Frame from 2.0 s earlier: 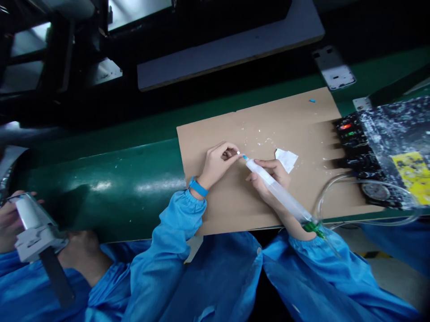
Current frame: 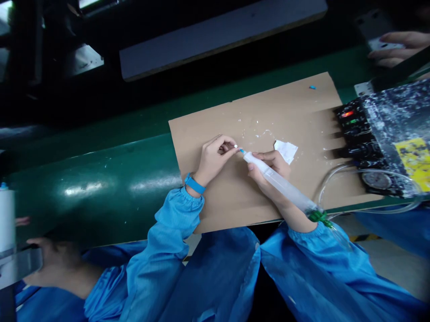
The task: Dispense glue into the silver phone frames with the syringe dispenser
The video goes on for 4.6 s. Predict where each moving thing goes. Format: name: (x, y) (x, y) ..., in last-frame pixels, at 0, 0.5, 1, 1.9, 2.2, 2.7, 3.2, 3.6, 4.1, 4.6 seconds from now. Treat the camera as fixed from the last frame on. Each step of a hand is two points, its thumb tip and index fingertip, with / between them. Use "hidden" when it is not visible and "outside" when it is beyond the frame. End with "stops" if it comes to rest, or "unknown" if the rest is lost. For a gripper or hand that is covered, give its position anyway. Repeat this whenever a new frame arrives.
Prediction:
glue syringe with blue tip: (282, 185) (282, 185) (282, 185) (283, 185) (283, 185) (291, 186) (345, 196) (370, 208) (362, 203) (370, 208)
tiny white cap: (236, 146) (236, 146) (236, 147) (236, 146) (236, 146) (236, 145) (236, 142) (236, 143) (240, 141) (282, 122)
left hand: (240, 147)/(235, 148) (239, 147)/(235, 148) (239, 147)/(235, 148) (239, 147)/(235, 148) (239, 147)/(235, 148) (241, 148)/(237, 146) (237, 144)/(238, 141) (241, 145)/(233, 140) (246, 142)/(235, 141) (297, 126)/(270, 120)
right hand: (247, 164)/(253, 159) (247, 164)/(252, 160) (247, 164)/(252, 160) (247, 163)/(253, 158) (247, 164)/(253, 159) (254, 163)/(261, 157) (310, 162)/(313, 154) (338, 169)/(338, 162) (335, 170)/(337, 164) (343, 174)/(344, 168)

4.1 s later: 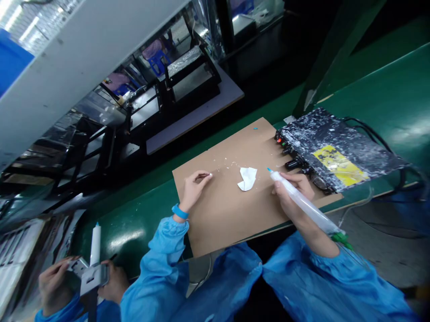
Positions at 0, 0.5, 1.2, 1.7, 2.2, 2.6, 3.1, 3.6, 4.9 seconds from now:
glue syringe with blue tip: (304, 203) (305, 205) (301, 211) (302, 210) (310, 212) stops
tiny white cap: (211, 174) (215, 162) (202, 218) (179, 256) hidden hidden hidden hidden hidden
left hand: (213, 175)/(209, 175) (218, 164)/(212, 161) (203, 217)/(201, 218) (177, 263)/(182, 255) (245, 140)/(245, 140) (263, 137)/(262, 139) (257, 139)/(260, 142) unknown
right hand: (274, 181)/(280, 176) (275, 183)/(280, 178) (269, 196)/(276, 185) (272, 196)/(277, 185) (279, 194)/(283, 186) (281, 195)/(282, 187) (278, 196)/(281, 187) stops

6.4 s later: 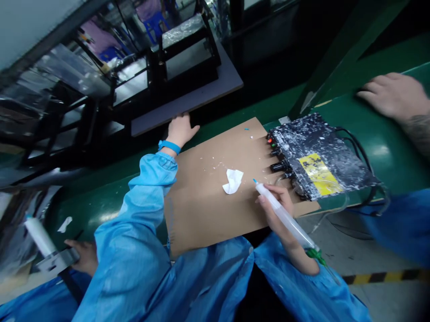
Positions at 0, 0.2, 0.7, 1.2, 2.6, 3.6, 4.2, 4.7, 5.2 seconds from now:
glue syringe with blue tip: (284, 216) (283, 215) (284, 215) (274, 209) (235, 211) (234, 211) stops
silver phone frame: hidden (169, 134) (169, 136) (186, 185) (193, 210) stops
left hand: (198, 128)/(190, 119) (182, 141)/(164, 129) (175, 146)/(163, 132) (188, 193)/(184, 175) (213, 202)/(207, 187) (213, 204)/(205, 194) stops
right hand: (258, 195)/(263, 187) (258, 195)/(263, 187) (257, 194)/(263, 185) (246, 196)/(250, 190) (212, 201)/(219, 194) (212, 202)/(221, 199) stops

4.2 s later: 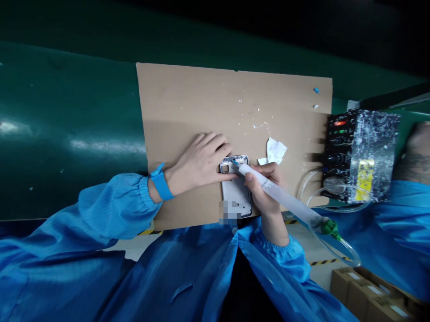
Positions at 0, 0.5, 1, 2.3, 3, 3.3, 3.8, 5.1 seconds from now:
glue syringe with blue tip: (281, 197) (283, 196) (283, 195) (288, 196) stops

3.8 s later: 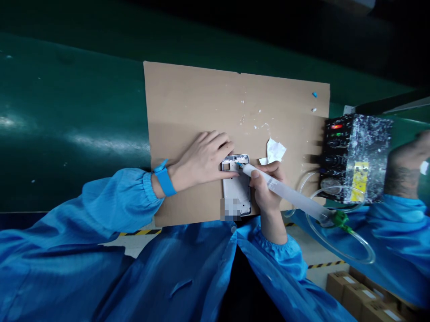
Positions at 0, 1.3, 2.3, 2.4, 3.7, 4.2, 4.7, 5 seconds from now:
glue syringe with blue tip: (288, 193) (287, 192) (285, 192) (285, 192) (287, 192) (288, 190) (279, 189) (276, 188)
silver phone frame: (236, 184) (235, 185) (234, 185) (234, 185) (237, 185) (257, 132) (300, 14) (300, 14)
right hand: (253, 171)/(257, 174) (250, 171)/(254, 173) (249, 170)/(255, 172) (249, 170)/(255, 172) (249, 169)/(254, 171) (275, 173)/(260, 169) (266, 177)/(260, 172) (265, 176)/(258, 170)

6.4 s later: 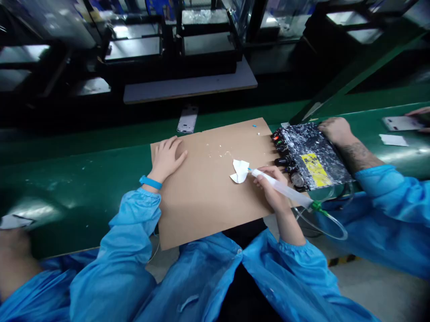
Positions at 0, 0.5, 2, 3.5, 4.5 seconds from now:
glue syringe with blue tip: (282, 189) (278, 189) (281, 190) (251, 187) (241, 188)
silver phone frame: hidden hidden (110, 166) (219, 201) (216, 198)
left hand: (186, 152)/(183, 141) (186, 152)/(183, 141) (139, 140)/(133, 133) (219, 189)/(212, 178) (218, 185)/(212, 179)
right hand: (257, 174)/(258, 172) (253, 174)/(255, 174) (256, 173)/(262, 170) (221, 179)/(225, 177) (213, 182)/(221, 181)

